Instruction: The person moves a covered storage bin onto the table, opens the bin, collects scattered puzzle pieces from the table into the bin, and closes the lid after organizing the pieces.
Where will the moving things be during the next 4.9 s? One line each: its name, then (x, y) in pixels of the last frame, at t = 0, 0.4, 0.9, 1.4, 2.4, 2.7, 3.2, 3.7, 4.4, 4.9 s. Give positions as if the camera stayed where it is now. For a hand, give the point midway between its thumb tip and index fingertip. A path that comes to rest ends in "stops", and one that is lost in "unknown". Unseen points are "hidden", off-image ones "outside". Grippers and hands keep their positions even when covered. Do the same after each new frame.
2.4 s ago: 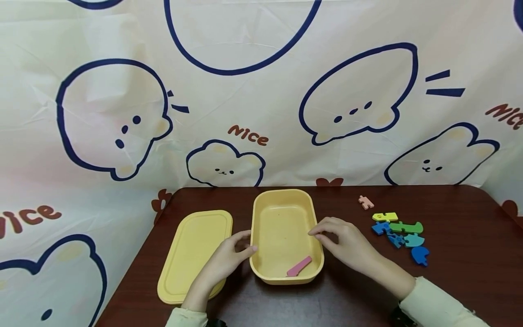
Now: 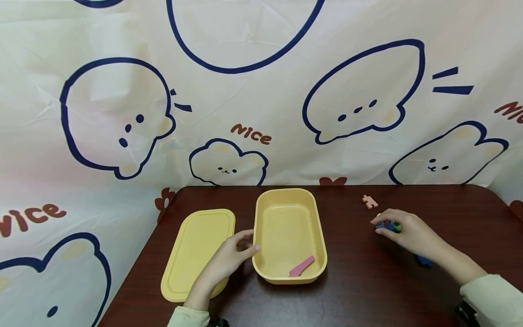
blue notched puzzle piece: (386, 226) (386, 226) (382, 228) (382, 226) (382, 227) (382, 227) (379, 227) (371, 227) (358, 229) (347, 228)
right hand: (369, 227) (372, 225) (373, 224) (371, 225) (371, 228) (370, 228) (366, 228) (358, 229) (346, 232) (335, 231)

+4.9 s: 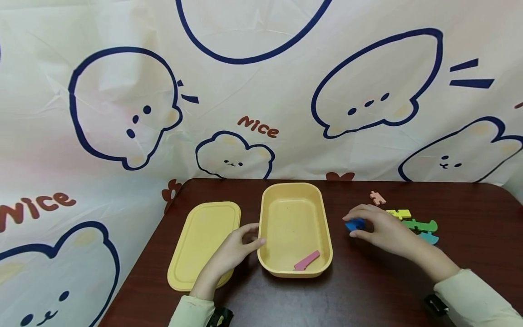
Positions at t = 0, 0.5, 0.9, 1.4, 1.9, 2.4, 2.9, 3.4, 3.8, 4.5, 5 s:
blue notched puzzle piece: (355, 224) (346, 223) (338, 223) (326, 228) (314, 232) (305, 235) (301, 239) (301, 242) (296, 247) (291, 249) (291, 249)
right hand: (342, 227) (333, 226) (325, 227) (315, 233) (303, 237) (293, 240) (288, 243) (288, 247) (289, 246) (296, 235) (311, 226)

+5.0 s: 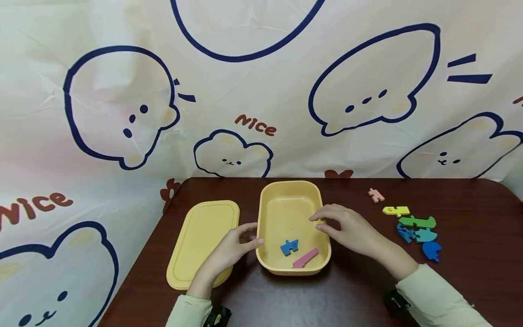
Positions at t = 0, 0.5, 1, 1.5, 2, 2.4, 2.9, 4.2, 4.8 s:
right hand: (309, 224) (328, 215) (345, 211) (360, 209) (374, 205) (381, 205) stops

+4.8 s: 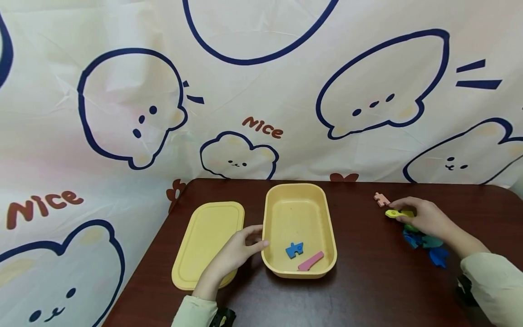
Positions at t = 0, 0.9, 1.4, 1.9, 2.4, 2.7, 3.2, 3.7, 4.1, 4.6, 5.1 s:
yellow puzzle piece: (399, 213) (380, 216) (362, 216) (339, 217) (320, 218) (311, 223) (307, 227) stops
right hand: (388, 212) (369, 217) (350, 219) (327, 222) (308, 223) (301, 228) (296, 231) stops

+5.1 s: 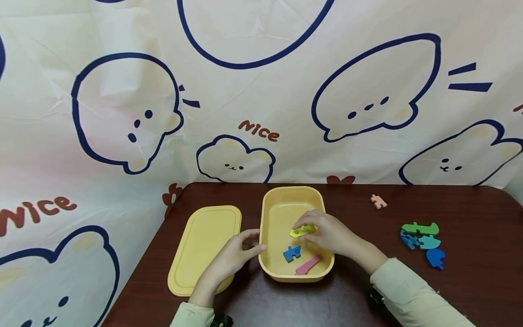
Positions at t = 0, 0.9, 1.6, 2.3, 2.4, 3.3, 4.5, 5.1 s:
yellow puzzle piece: (302, 231) (300, 242) stops
right hand: (291, 236) (291, 234) (294, 230) (303, 221) (305, 220) (345, 221) (385, 225) (398, 232)

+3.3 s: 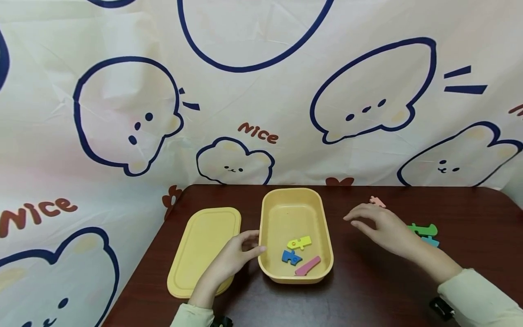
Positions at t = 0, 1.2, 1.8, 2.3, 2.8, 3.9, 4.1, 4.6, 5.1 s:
right hand: (343, 222) (383, 226) (397, 233) (400, 237) (398, 240) (397, 244) (397, 244) (397, 245) (392, 243)

